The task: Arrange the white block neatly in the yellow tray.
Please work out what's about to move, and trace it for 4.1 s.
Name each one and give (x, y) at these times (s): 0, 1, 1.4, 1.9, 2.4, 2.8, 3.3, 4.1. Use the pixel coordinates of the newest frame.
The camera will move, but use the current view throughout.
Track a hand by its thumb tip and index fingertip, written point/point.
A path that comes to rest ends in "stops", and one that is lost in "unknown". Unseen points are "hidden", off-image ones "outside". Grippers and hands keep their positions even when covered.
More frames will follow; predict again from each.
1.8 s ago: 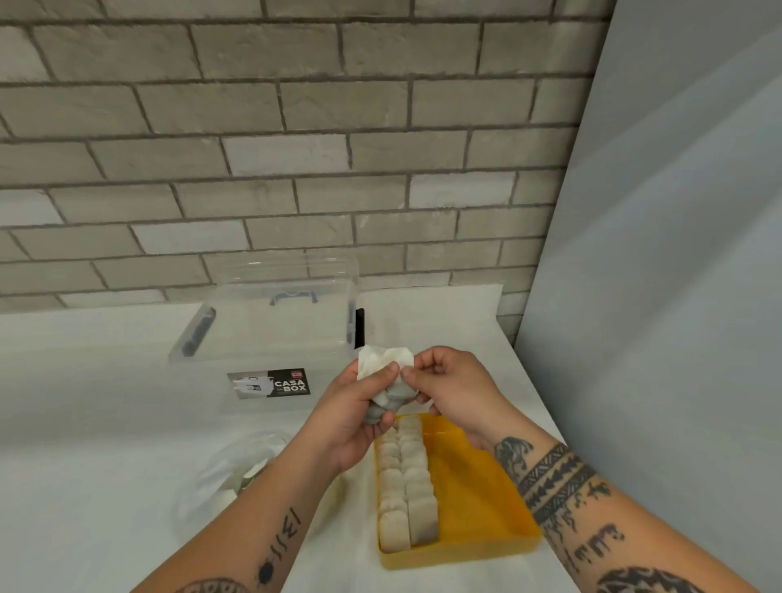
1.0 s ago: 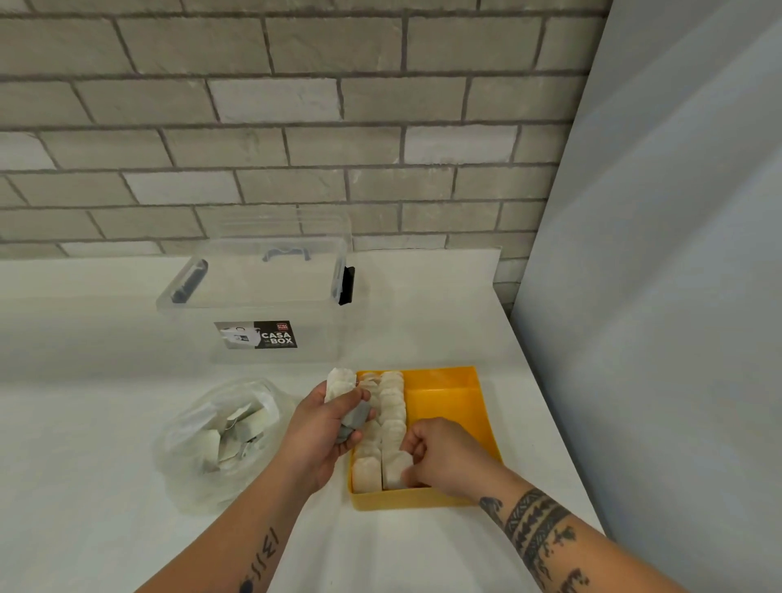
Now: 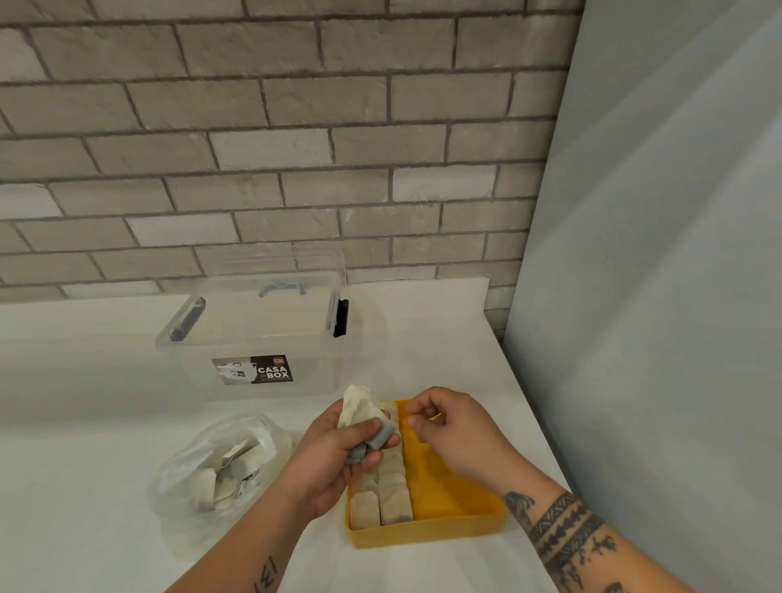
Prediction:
bunch of white tea bags: (364, 422) (376, 393) (374, 381) (346, 383) (349, 387) (346, 384) (367, 390) (357, 382)
white tea bag: hidden (406, 399) (404, 387) (416, 413) (410, 417) stops
white tea bag: hidden hidden hidden hidden hidden hidden (385, 392) (402, 379)
left hand: (383, 423)/(380, 406) (395, 396)/(396, 380) (400, 383)/(397, 372) (363, 383)/(363, 378) (364, 389)/(365, 385) (363, 380)/(364, 383) (380, 376)/(389, 374) (378, 374)/(377, 372)
right hand: (411, 416)/(406, 413) (409, 377)/(411, 387) (405, 373)/(412, 372) (422, 408)/(422, 413) (412, 415)/(420, 414) (416, 408)/(423, 405) (390, 377)/(397, 372) (407, 381)/(411, 386)

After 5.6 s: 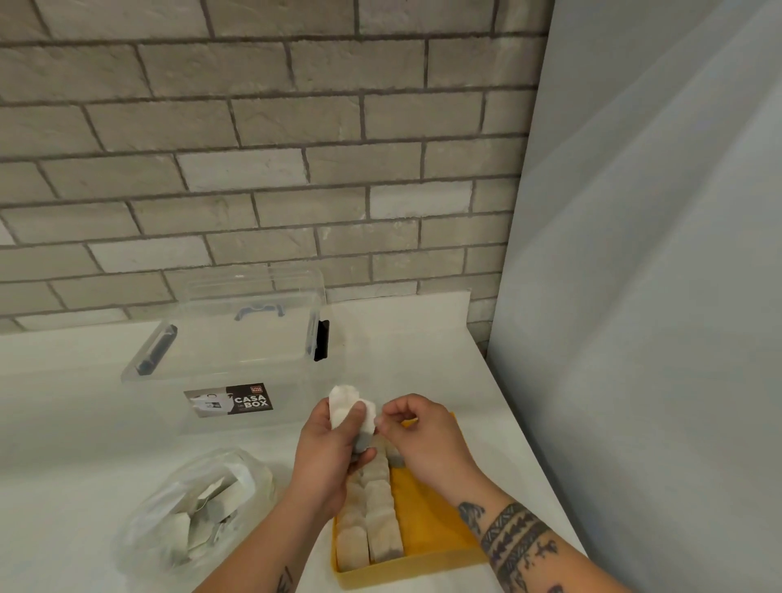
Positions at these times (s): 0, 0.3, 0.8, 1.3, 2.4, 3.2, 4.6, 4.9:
bunch of white tea bags: (349, 413) (358, 416) (353, 417) (345, 425) (353, 443) (360, 414) (340, 435) (342, 433)
white tea bag: hidden (387, 421) (381, 416) (402, 440) (398, 449) (404, 461) hidden hidden
white tea bag: hidden hidden hidden hidden hidden (389, 427) (396, 461) (396, 460)
left hand: (362, 403)/(362, 399) (380, 412)/(377, 402) (376, 414)/(373, 405) (351, 419)/(359, 424) (343, 430)/(356, 444) (381, 413)/(380, 406) (337, 439)/(350, 443) (339, 438)/(352, 441)
right hand: (379, 414)/(383, 410) (392, 412)/(396, 419) (390, 421)/(391, 421) (412, 438)/(413, 438) (405, 426)/(408, 419) (395, 397)/(397, 403) (402, 459)/(407, 454) (401, 459)/(408, 454)

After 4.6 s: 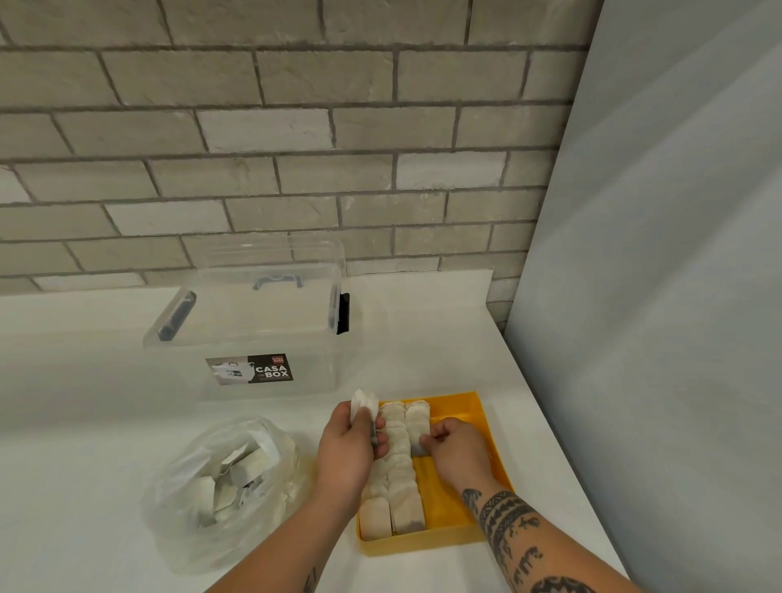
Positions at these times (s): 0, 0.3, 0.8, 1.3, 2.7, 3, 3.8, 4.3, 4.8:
bunch of white tea bags: (364, 408) (366, 407) (385, 406) (385, 405) hidden hidden hidden hidden hidden
white tea bag: hidden hidden (404, 401) (427, 393) (426, 442) (434, 448) (434, 448) (434, 448) hidden
white tea bag: hidden hidden hidden hidden (381, 419) (384, 419) (423, 387) (426, 385) (427, 442)
left hand: (361, 412)/(374, 417) (364, 411)/(376, 415) (396, 400)/(397, 395) (410, 390)/(407, 389) (378, 412)/(387, 409) (386, 410)/(393, 410) (418, 392)/(424, 392) (418, 402)/(418, 391) (380, 425)/(380, 405)
right hand: (423, 435)/(428, 430) (422, 435)/(429, 430) (409, 388)/(408, 385) (420, 374)/(423, 373) (428, 438)/(436, 430) (419, 422)/(418, 412) (435, 386)/(433, 395) (422, 400)/(425, 397) (432, 426)/(442, 438)

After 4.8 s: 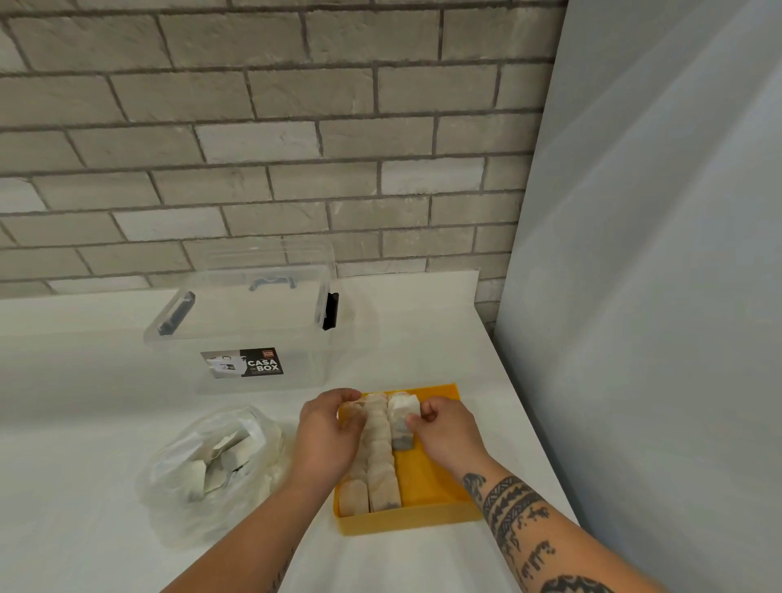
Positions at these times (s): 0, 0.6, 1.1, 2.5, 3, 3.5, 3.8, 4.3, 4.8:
bunch of white tea bags: hidden hidden hidden hidden hidden (185, 402) (169, 418) (165, 421) (172, 420)
left hand: (360, 412)/(360, 394) (354, 437)/(345, 407) (356, 431)/(344, 407) (190, 452)/(193, 444) (186, 444)/(184, 428) (189, 429)/(221, 400) (182, 414)/(199, 399) (176, 412)/(193, 403) (160, 377)/(209, 385)
right hand: (410, 413)/(418, 425) (400, 434)/(415, 426) (399, 434)/(416, 424) (199, 475)/(209, 470) (188, 472)/(192, 484) (180, 409)/(184, 402) (192, 478)/(219, 470) (212, 454)/(220, 446) (184, 398)/(194, 397)

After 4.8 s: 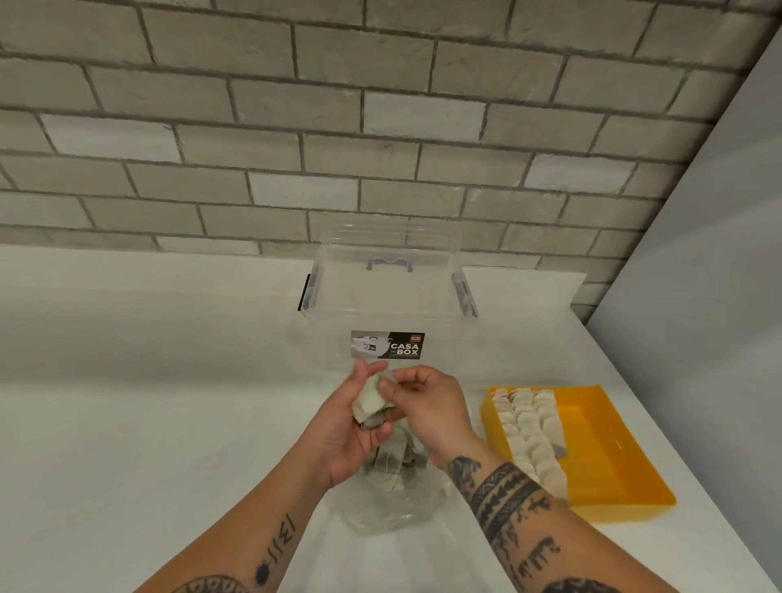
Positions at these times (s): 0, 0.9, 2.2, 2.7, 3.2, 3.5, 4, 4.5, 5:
bunch of white tea bags: (370, 401) (342, 420) (416, 382) (495, 367) (562, 382) (555, 380) (519, 396) stops
white tea bag: hidden hidden (466, 361) (560, 355) (635, 358) (627, 358) (605, 431) (595, 446) (587, 442)
left hand: (366, 357)/(395, 368) (352, 400)/(359, 393) (415, 353)/(428, 353) (497, 362)/(500, 337) (588, 377)/(573, 360) (585, 373)/(569, 356) (527, 381)/(523, 376) stops
right hand: (381, 380)/(387, 380) (386, 458)/(375, 448) (444, 365)/(440, 368) (521, 365)/(522, 362) (581, 362)/(577, 340) (576, 360)/(579, 366) (578, 428)/(588, 435) (569, 445)/(574, 443) (562, 447)/(566, 439)

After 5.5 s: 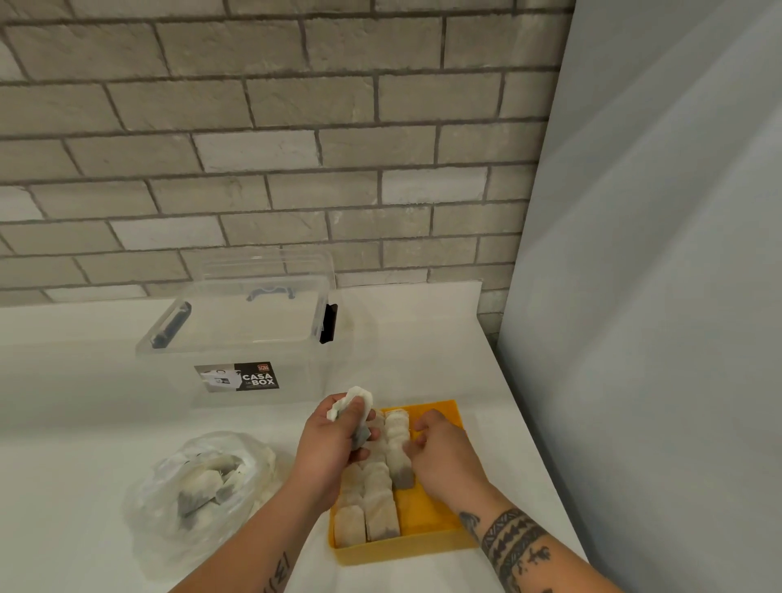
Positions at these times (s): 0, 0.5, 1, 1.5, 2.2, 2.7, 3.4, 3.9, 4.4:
bunch of white tea bags: (353, 413) (372, 393) (371, 400) (357, 422) (356, 426) (361, 402) (354, 401) (341, 420) (348, 425)
white tea bag: hidden (399, 374) (400, 377) (403, 463) (401, 476) (403, 477) (403, 477) (403, 477) hidden
white tea bag: hidden hidden hidden hidden hidden hidden (384, 378) (404, 409) (404, 480)
left hand: (359, 396)/(363, 397) (390, 367)/(397, 371) (389, 379)/(395, 380) (369, 401)/(377, 404) (366, 405)/(376, 409) (372, 382)/(382, 385) (385, 385)/(382, 392) (370, 403)/(370, 413) (373, 408)/(374, 418)
right hand: (406, 437)/(412, 421) (408, 363)/(408, 375) (400, 380)/(405, 391) (408, 463)/(412, 467) (396, 475)/(410, 460) (382, 400)/(382, 399) (393, 382)/(397, 381) (406, 417)/(411, 420) (410, 484)/(416, 482)

